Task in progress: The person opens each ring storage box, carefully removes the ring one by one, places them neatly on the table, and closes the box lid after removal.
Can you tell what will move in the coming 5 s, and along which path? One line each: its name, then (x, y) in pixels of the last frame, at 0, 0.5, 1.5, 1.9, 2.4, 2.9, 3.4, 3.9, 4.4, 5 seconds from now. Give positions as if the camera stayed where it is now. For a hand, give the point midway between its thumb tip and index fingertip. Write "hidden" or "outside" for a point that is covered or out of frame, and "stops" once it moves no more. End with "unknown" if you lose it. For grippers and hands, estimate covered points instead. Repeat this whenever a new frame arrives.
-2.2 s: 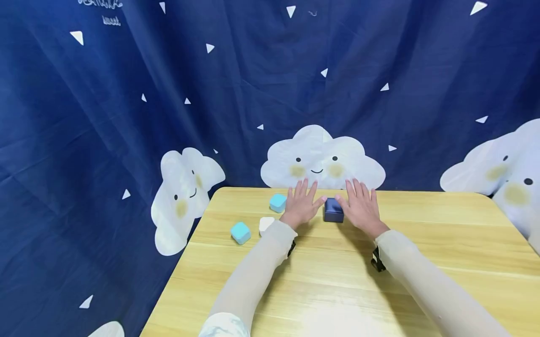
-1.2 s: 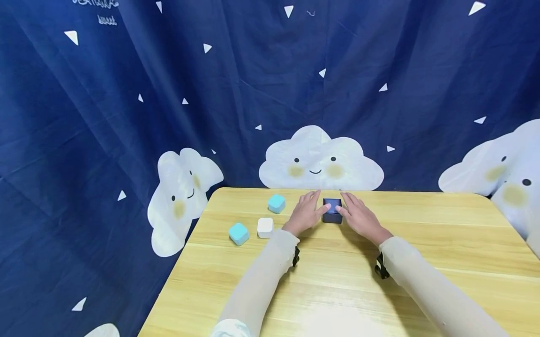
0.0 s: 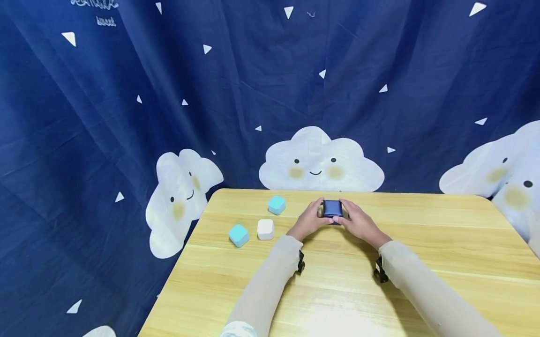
dark blue ring box: (332, 211) (333, 211) (330, 215) (328, 220) (323, 225) (319, 229) (312, 235) (305, 238) (300, 241) (294, 244)
left hand: (327, 209) (327, 208) (324, 213) (322, 218) (318, 223) (313, 227) (306, 233) (299, 237) (295, 239) (289, 243)
right hand: (337, 208) (338, 207) (335, 213) (334, 217) (329, 224) (324, 228) (316, 233) (309, 238) (305, 240) (298, 244)

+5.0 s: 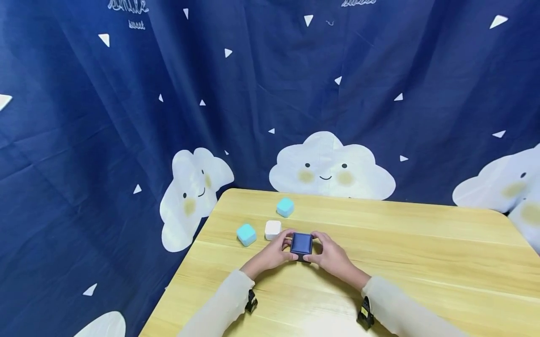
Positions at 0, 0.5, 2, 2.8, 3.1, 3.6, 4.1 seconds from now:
dark blue ring box: (301, 246) (296, 248) (283, 251) stops
left hand: (296, 245) (289, 246) (277, 250) stops
right hand: (306, 246) (300, 249) (287, 252) (286, 251) (286, 251) (286, 248) (287, 243)

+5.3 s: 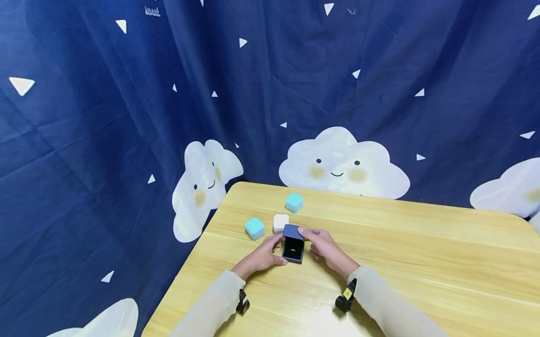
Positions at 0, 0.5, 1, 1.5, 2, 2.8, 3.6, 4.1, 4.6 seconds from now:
right hand: (298, 233) (300, 232) (304, 231) (305, 237) (298, 247) (292, 251) stops

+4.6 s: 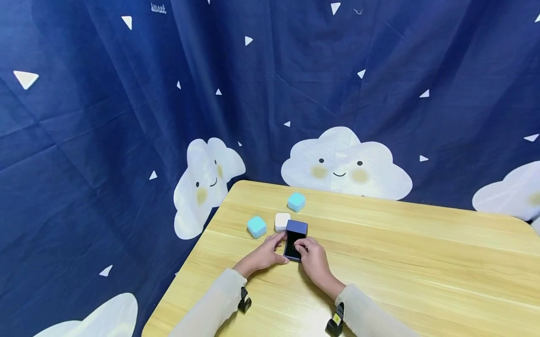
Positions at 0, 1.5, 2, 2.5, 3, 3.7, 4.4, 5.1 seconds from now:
small metal ring: (296, 247) (291, 268) (287, 273) stops
right hand: (294, 247) (291, 269) (286, 275) (287, 275) (287, 275) (286, 274) (294, 249) (301, 228)

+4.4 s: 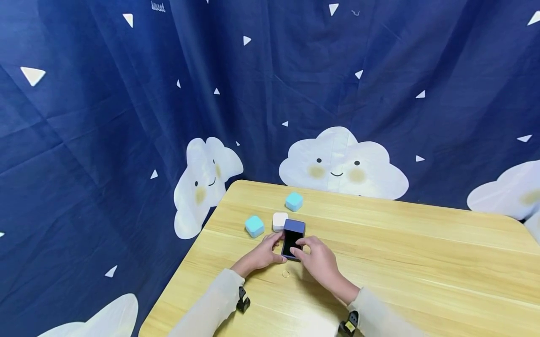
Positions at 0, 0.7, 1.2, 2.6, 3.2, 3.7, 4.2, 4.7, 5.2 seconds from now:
right hand: (292, 248) (299, 227) (301, 222) (299, 226) (299, 228) (299, 230) (299, 232) (298, 235) (295, 243)

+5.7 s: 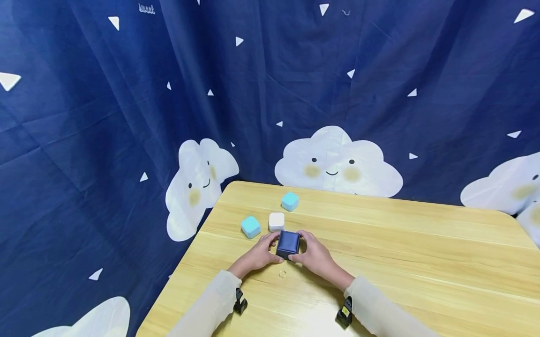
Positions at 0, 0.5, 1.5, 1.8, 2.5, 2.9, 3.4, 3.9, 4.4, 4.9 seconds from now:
light blue ring box: (289, 201) (289, 201) (289, 201) (289, 201) (289, 201) (289, 201) (289, 200) (293, 201) (295, 203) (302, 206)
left hand: (282, 247) (282, 248) (273, 234) (271, 220) (277, 201) (283, 198) (287, 201) (291, 201) (292, 206) (298, 210)
right hand: (291, 247) (291, 247) (300, 228) (301, 220) (297, 209) (297, 209) (294, 204) (295, 203) (296, 206) (304, 209)

